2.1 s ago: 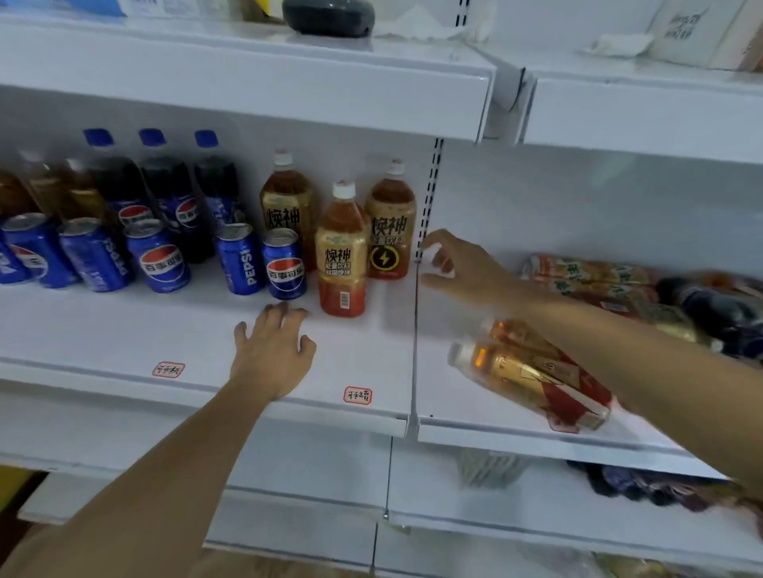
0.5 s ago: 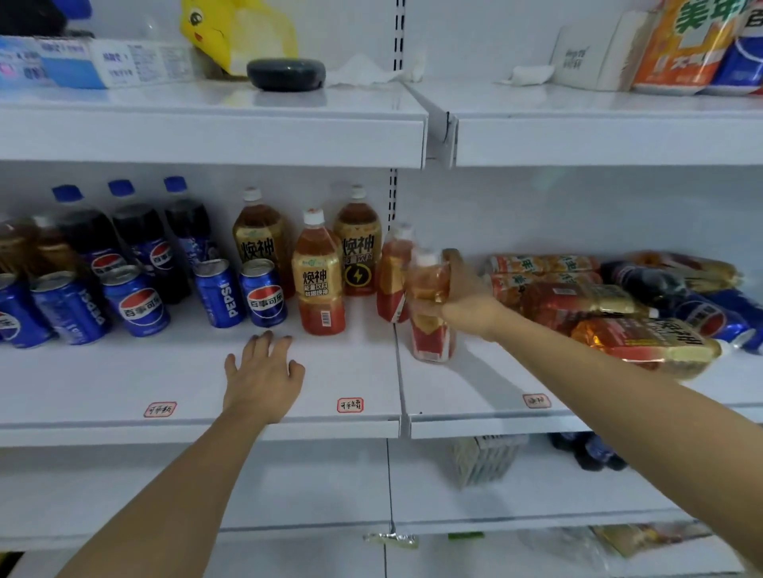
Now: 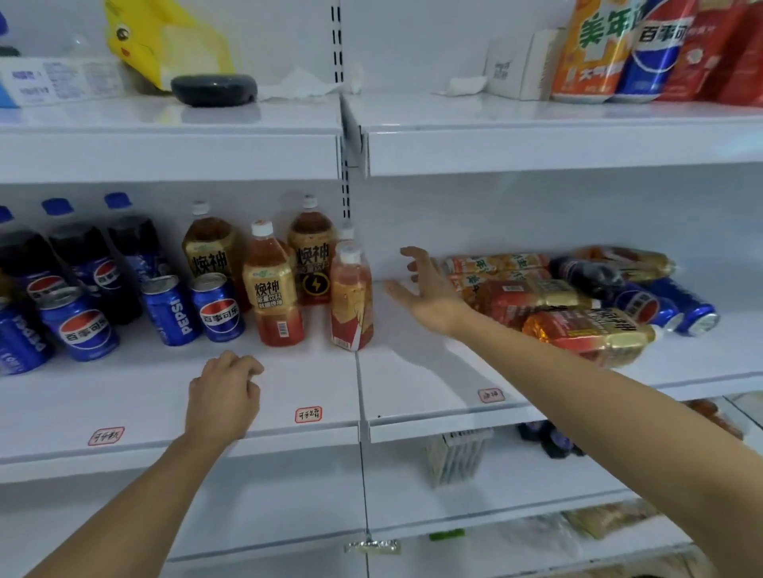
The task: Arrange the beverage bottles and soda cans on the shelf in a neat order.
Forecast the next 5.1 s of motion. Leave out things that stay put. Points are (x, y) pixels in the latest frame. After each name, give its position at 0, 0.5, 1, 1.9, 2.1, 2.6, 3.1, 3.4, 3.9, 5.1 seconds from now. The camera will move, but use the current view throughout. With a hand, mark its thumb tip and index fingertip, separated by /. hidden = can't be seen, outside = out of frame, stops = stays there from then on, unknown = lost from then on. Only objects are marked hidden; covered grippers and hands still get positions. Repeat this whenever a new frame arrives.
small orange soda can: (469, 284) (475, 287) (443, 295) (407, 287) stops
small orange soda can: (470, 265) (470, 265) (470, 265) (464, 273) (458, 277) (424, 273) stops
small orange soda can: (521, 262) (521, 262) (521, 262) hidden hidden hidden (518, 263) (521, 263) (490, 265) (457, 264)
small orange soda can: (522, 277) (522, 277) (522, 277) (522, 277) (522, 277) (522, 277) (522, 277) (522, 277) (522, 277) (508, 271)
left hand: (245, 384)/(256, 374) (428, 361)/(421, 347) (421, 362)/(407, 348) stops
right hand: (385, 286)/(403, 253) (470, 299)/(473, 270) (446, 311)/(434, 278) (471, 284)/(457, 261) (466, 290)/(450, 266) (426, 290)/(403, 248) (512, 269)/(521, 264) (507, 256)/(517, 251) (485, 277)/(496, 261) (496, 283)/(484, 269)

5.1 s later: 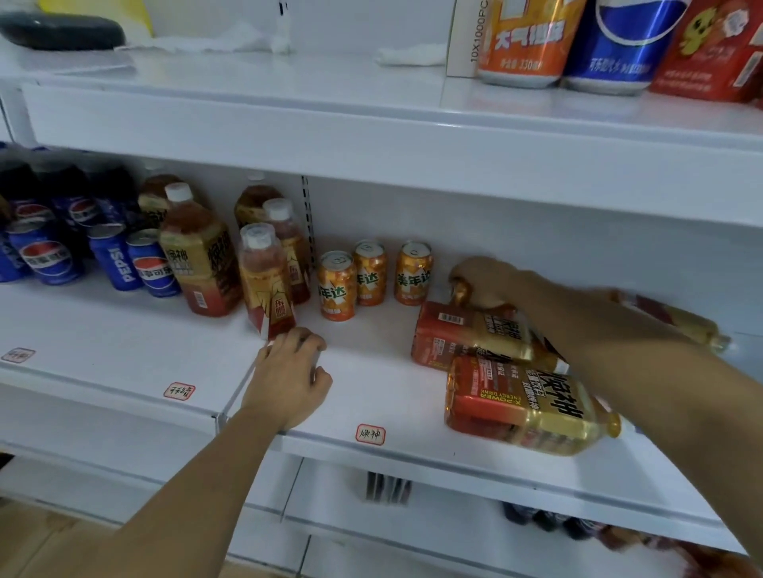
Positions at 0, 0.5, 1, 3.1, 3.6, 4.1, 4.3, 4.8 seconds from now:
small orange soda can: (471, 294) (448, 277) stops
Pepsi bottle with blue cap: (568, 342) (568, 342) (570, 339) (501, 257) stops
large gold and red drink bottle: (483, 340) (483, 340) (483, 340) hidden (394, 295) stops
large gold and red drink bottle: (528, 405) (528, 405) (528, 405) (528, 405) (528, 405) (522, 403) (513, 372) (478, 332)
left hand: (319, 372)/(321, 352) (319, 371)/(320, 351) (318, 371)/(317, 353) (319, 371)/(318, 352) (318, 372)/(319, 352) (338, 368)/(329, 354) (343, 376)/(328, 358) (340, 375)/(332, 357)
right hand: (458, 305)/(453, 285) (449, 275)/(467, 234) (543, 354)/(539, 315) unknown

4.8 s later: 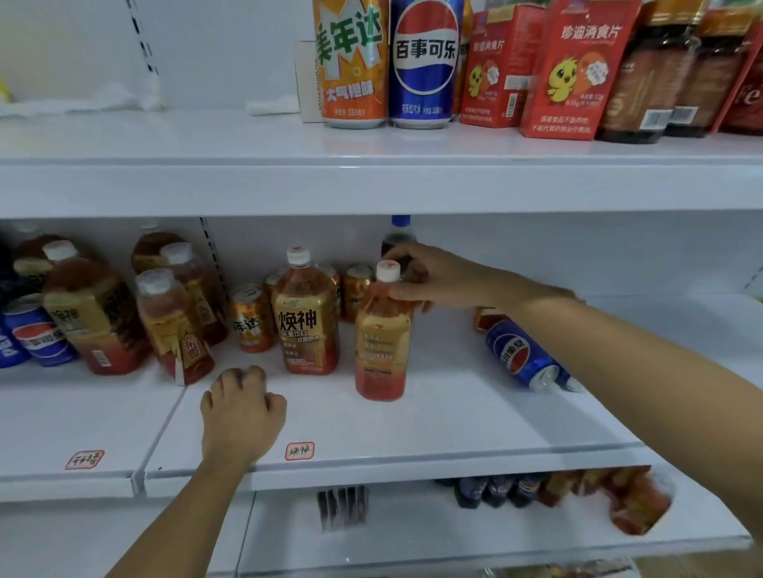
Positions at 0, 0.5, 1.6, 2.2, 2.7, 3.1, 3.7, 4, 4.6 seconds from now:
blue Pepsi can: (521, 355) (512, 347) (448, 329) stops
blue Pepsi can: (568, 379) (568, 379) (568, 379) (568, 379) (568, 379) (568, 379) (545, 345) (531, 335) (516, 330)
small gold and red drink bottle: (491, 317) (491, 317) (515, 313) (485, 291) stops
small gold and red drink bottle: (543, 294) (543, 294) (543, 294) (543, 294) (534, 294) (522, 273) (532, 270) stops
left hand: (268, 404)/(258, 389) (301, 400)/(303, 405) (363, 405)/(348, 407) (364, 403)/(346, 401) (362, 403)/(346, 405) (362, 405)/(347, 407) (365, 402)/(347, 406) (366, 404)/(357, 408) (404, 432)/(398, 456)
right hand: (385, 290)/(383, 267) (516, 383)/(496, 315) (522, 338)/(512, 292) (474, 273)/(461, 244) (561, 318)/(546, 281) (522, 269)/(520, 227) (552, 352)/(542, 320) (516, 338)/(516, 300) (507, 358)/(518, 316)

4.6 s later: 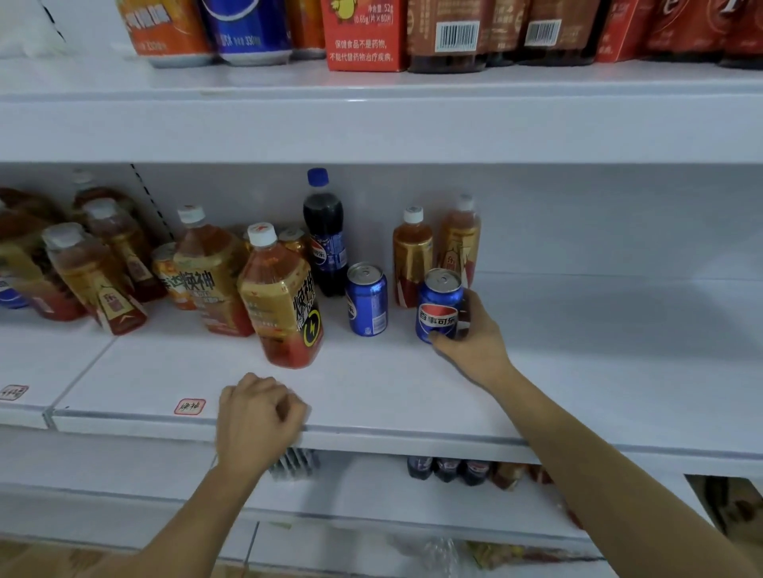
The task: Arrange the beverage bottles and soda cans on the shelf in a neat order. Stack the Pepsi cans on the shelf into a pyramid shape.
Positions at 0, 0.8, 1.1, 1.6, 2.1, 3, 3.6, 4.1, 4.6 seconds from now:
blue Pepsi can: (367, 299) (369, 301) (372, 304) (376, 305) (349, 326) outside outside outside outside
blue Pepsi can: (440, 306) (445, 305) (446, 304) (446, 305) (443, 317) outside outside outside outside
left hand: (291, 400)/(282, 422) (394, 326)/(363, 292) (398, 330)/(366, 294) (404, 335)/(370, 291) (389, 345)/(335, 302) outside outside outside outside
right hand: (426, 335)/(450, 291) (434, 338)/(454, 297) (426, 332)/(452, 290) (427, 329)/(455, 285) (426, 327)/(443, 301) outside outside outside outside

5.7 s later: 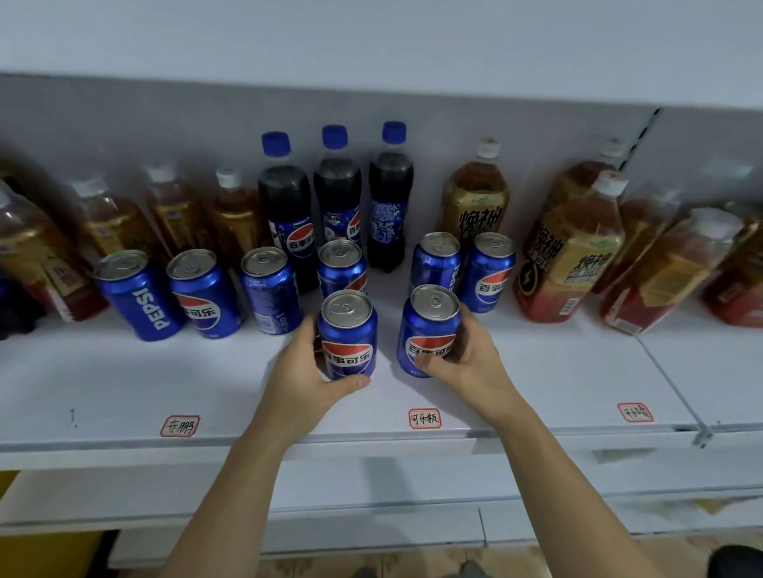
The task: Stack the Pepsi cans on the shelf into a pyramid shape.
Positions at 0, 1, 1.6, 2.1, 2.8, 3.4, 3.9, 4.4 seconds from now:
blue Pepsi can: (428, 331) (412, 327) (409, 318) (408, 333) stops
blue Pepsi can: (435, 262) (435, 262) (435, 262) (435, 271) (378, 289) (340, 353) (349, 360) (350, 361)
left hand: (370, 382)/(343, 320) (374, 370)/(340, 316) (373, 363)/(336, 311) (375, 367)/(333, 305) (414, 328)/(335, 256) (358, 399)/(322, 340) (360, 404)/(330, 346) (368, 408)/(335, 348)
right hand: (410, 358)/(428, 304) (395, 361)/(412, 306) (396, 346)/(416, 292) (454, 276)/(416, 243) (356, 212)/(396, 223) (325, 374)/(301, 304) (478, 264)/(475, 262) (489, 259)/(472, 235)

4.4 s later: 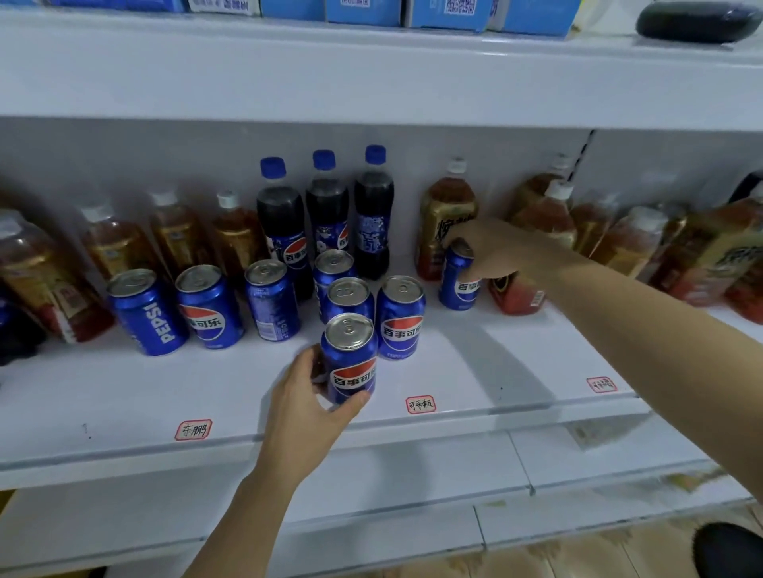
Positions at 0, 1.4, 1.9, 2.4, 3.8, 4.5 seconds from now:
blue Pepsi can: (401, 317) (401, 317) (401, 317) (401, 317) (401, 317) (396, 292)
blue Pepsi can: (460, 275) (413, 353) stops
left hand: (369, 397)/(336, 345) (379, 394)/(338, 338) (379, 393)/(338, 338) (378, 389)/(338, 332) (364, 391)/(336, 347) (314, 313)/(328, 303)
right hand: (465, 258)/(449, 239) (409, 378)/(400, 307) (405, 371)/(395, 299) (403, 370)/(397, 298) (335, 299)/(328, 274) (390, 297)/(384, 275)

